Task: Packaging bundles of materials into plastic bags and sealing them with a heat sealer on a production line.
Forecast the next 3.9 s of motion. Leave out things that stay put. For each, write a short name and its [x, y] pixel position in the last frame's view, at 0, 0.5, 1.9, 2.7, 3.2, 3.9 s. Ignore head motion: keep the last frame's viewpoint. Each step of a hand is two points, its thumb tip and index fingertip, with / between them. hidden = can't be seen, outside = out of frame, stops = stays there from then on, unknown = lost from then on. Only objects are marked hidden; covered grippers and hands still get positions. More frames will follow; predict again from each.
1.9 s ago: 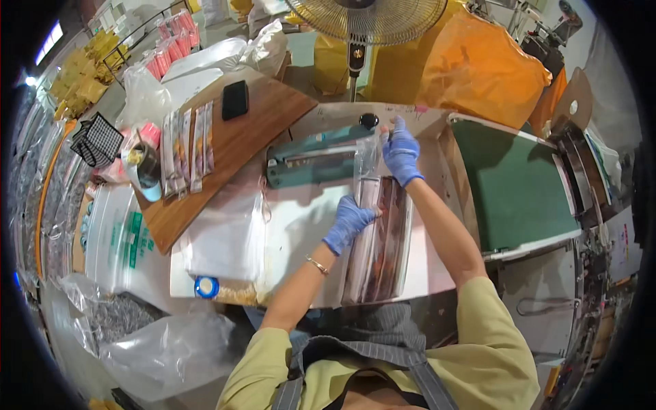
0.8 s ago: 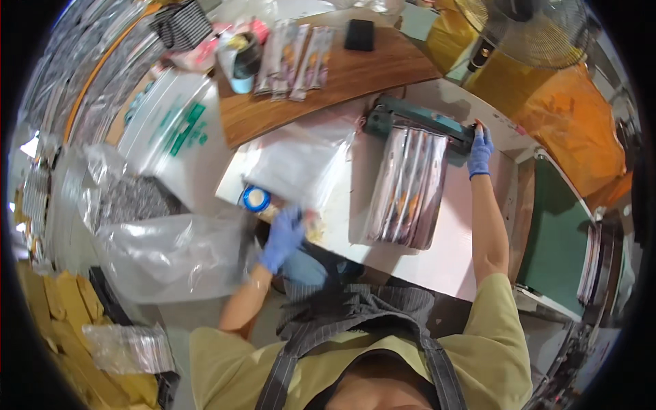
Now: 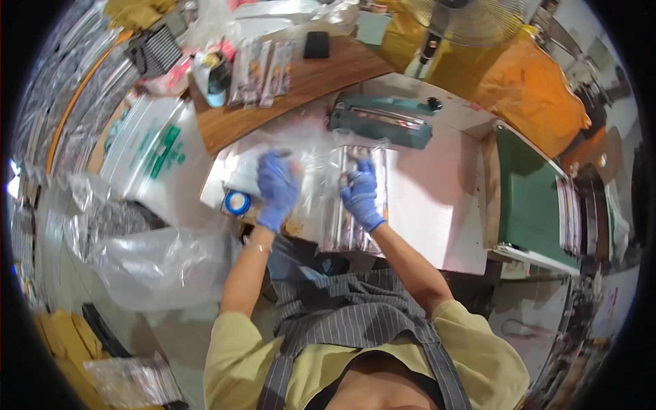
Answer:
clear bag filled with long packets: [356, 199] [495, 201] stops
clear plastic bag: [304, 169] [362, 175] hidden hidden hidden [456, 166]
left hand: [301, 165]/[288, 152] [327, 184]/[338, 172] [436, 185]/[436, 171] [456, 181]/[451, 168] [435, 167]/[438, 155] [457, 186]/[458, 170]
right hand: [344, 177]/[347, 179] [395, 149]/[416, 132] [446, 246]/[458, 237] [460, 243]/[473, 234] [466, 239]/[476, 230] [480, 260]/[490, 248]

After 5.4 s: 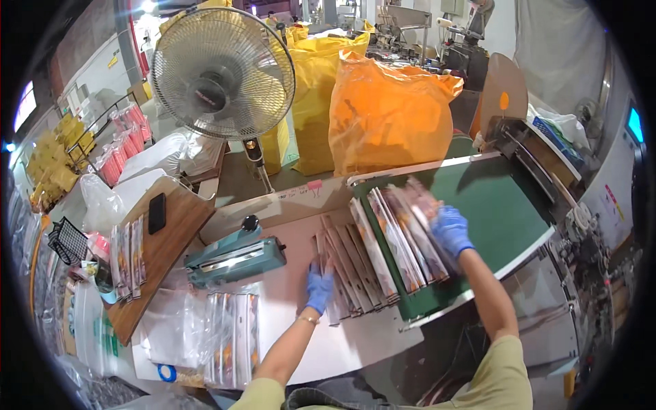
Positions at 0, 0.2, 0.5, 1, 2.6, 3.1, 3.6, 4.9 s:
clear bag filled with long packets: [232, 338] [232, 338] [232, 338] [232, 338] [232, 338] [232, 338] [232, 338] [246, 354]
clear plastic bag: [190, 326] [190, 326] [190, 326] [190, 326] [281, 377] [228, 371] [226, 346] [236, 338]
bundle of long printed packets: [390, 246] [352, 271] [324, 285] [279, 288] [290, 396] [213, 389] [217, 354] [237, 342]
left hand: [332, 262]/[318, 255] [324, 253]/[312, 250] [319, 262]/[288, 260] [295, 309]/[278, 268] [287, 383]/[296, 380] [197, 334]/[201, 333] [259, 350]/[242, 323] [241, 358]/[220, 340]
right hand: [432, 214]/[442, 208] [366, 244]/[385, 226] [334, 247]/[356, 240] [289, 310]/[300, 263] [320, 372]/[320, 349] [291, 356]/[288, 354] [256, 313]/[250, 303] [260, 332]/[275, 307]

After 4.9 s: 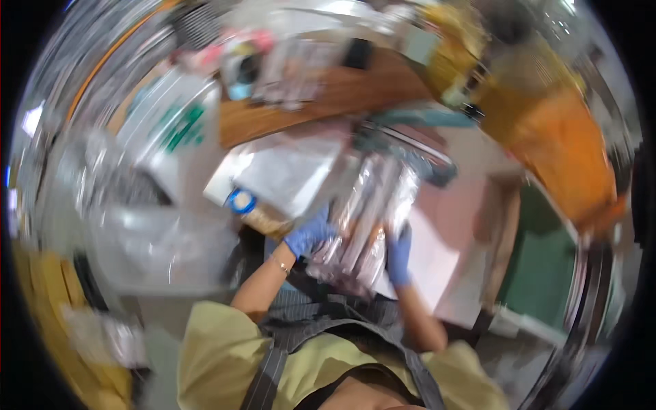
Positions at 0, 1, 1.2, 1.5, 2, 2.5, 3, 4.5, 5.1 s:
clear bag filled with long packets: [354, 234] [116, 188] [138, 259] [169, 252] [168, 246] stops
clear plastic bag: [371, 215] [99, 170] [128, 248] [165, 241] [176, 236] [176, 236] [176, 236] hidden hidden
bundle of long printed packets: [371, 220] [108, 170] [131, 249] [168, 242] [176, 235] stops
large translucent plastic sack: [159, 249] [200, 249] [190, 247] [172, 250] [166, 232] stops
clear plastic bag: hidden hidden hidden hidden [296, 173] [329, 180] [336, 182] [342, 187] [342, 187]
left hand: [347, 234]/[330, 200] [150, 226]/[154, 204] [123, 214]/[122, 196] [114, 201]/[116, 186] [286, 169]/[287, 167] [333, 187]/[327, 191] [328, 187]/[334, 161] [380, 174]/[405, 178] [383, 174]/[407, 180]
right hand: [389, 225]/[413, 212] [114, 239]/[117, 173] [170, 263]/[164, 216] [185, 251]/[177, 217] [383, 267]/[379, 256] [359, 209]/[361, 213] [351, 207]/[370, 189] [309, 318]/[324, 301] [304, 323]/[321, 299]

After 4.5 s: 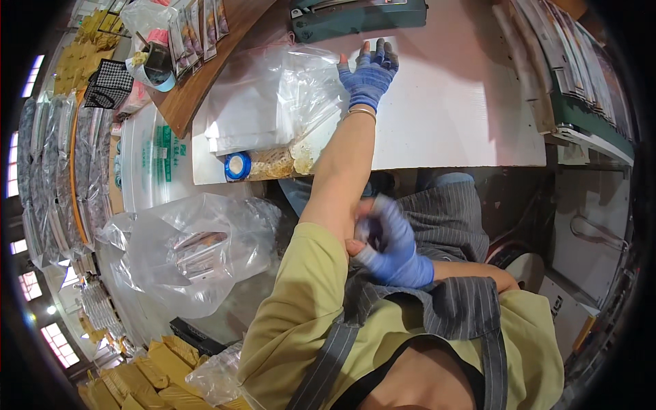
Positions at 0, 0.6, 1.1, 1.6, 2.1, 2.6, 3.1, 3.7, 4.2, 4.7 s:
bundle of long printed packets: [574, 56] [574, 56] [574, 56] [574, 56] [574, 56] [574, 56] [574, 56] [570, 62] [539, 45] [500, 46]
left hand: [339, 53]/[368, 42] [342, 52]/[372, 42] [342, 53]/[372, 42] [343, 52]/[374, 41] [345, 52]/[375, 41] [343, 55]/[373, 44] [345, 54]/[374, 39] [485, 79]/[471, 56] [472, 24]/[454, 23] [477, 40]/[464, 37]
right hand: [349, 243]/[353, 214] [350, 252]/[350, 214] [353, 238]/[349, 207] [350, 260]/[344, 221] [353, 249]/[351, 206] [368, 261]/[350, 235] [388, 253]/[367, 230] [618, 102]/[620, 97] [515, 6]/[516, 14] [479, 32]/[465, 40]

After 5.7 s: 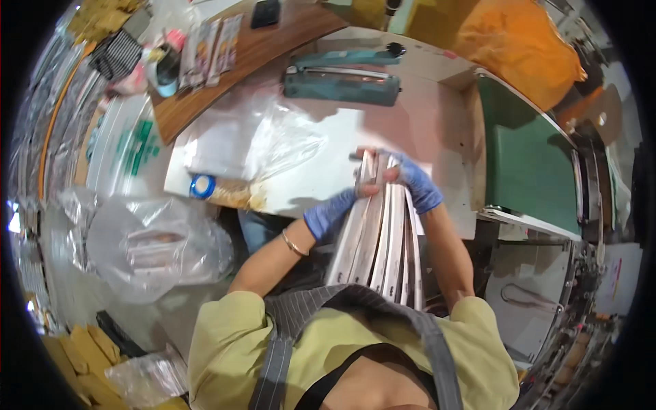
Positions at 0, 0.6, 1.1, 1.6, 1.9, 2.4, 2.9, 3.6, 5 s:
teal heat sealer: [341, 80] [341, 80] [341, 80] [341, 80] [341, 80] [326, 73] [341, 84] [346, 83] [346, 83]
clear plastic bag: [285, 141] [272, 161] [347, 220] [340, 152] [375, 153] [382, 135] [333, 148] [306, 154] [325, 149]
bundle of long printed packets: [379, 231] [315, 249] [345, 242] [337, 165] [372, 153] [382, 139] [332, 148] [304, 156] [325, 149]
clear plastic bag: hidden hidden hidden hidden hidden hidden hidden [238, 141] [287, 135]
left hand: [372, 186]/[384, 182] [278, 213]/[286, 194] [309, 232]/[318, 213] [320, 98]/[323, 105] [366, 159]/[366, 119] [371, 107]/[371, 101] [302, 164]/[297, 156] [252, 143]/[247, 141] [378, 154]/[372, 130]
right hand: [384, 171]/[367, 146] [296, 183]/[286, 177] [402, 245]/[389, 241] [346, 164]/[387, 105] [405, 143]/[410, 127] [371, 23]/[373, 21] [393, 65]/[390, 62] [290, 166]/[297, 156] [427, 228]/[439, 216]

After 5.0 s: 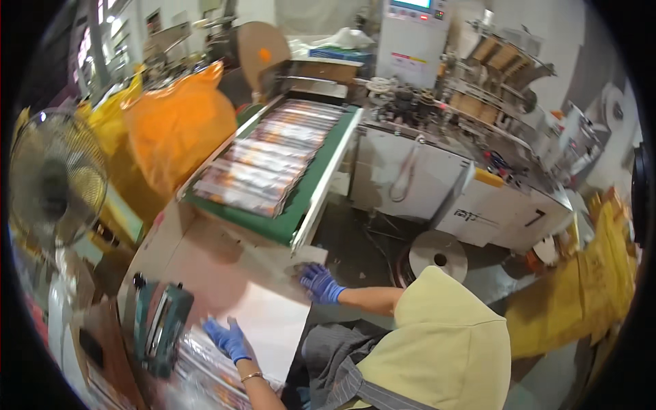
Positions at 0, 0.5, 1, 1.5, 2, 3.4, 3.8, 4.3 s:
bundle of long printed packets: [272, 156] [272, 156] [272, 156] [259, 158] [260, 167] [189, 270] [275, 357] [320, 392]
clear plastic bag: [184, 395] [184, 395] [184, 395] [184, 395] [184, 395] [184, 395] [184, 395] [229, 393]
left hand: [231, 318]/[210, 314] [214, 316]/[196, 310] [216, 318]/[198, 312] [243, 267]/[224, 265] [241, 263]/[230, 258] [208, 294]/[192, 272] [256, 323]/[252, 306] [264, 400]/[252, 395]
right hand: [309, 290]/[300, 278] [308, 288]/[296, 272] [304, 292]/[289, 276] [312, 109]/[321, 100] [283, 136]/[285, 135] [251, 295]/[200, 239] [239, 318]/[210, 302] [255, 385]/[250, 386]

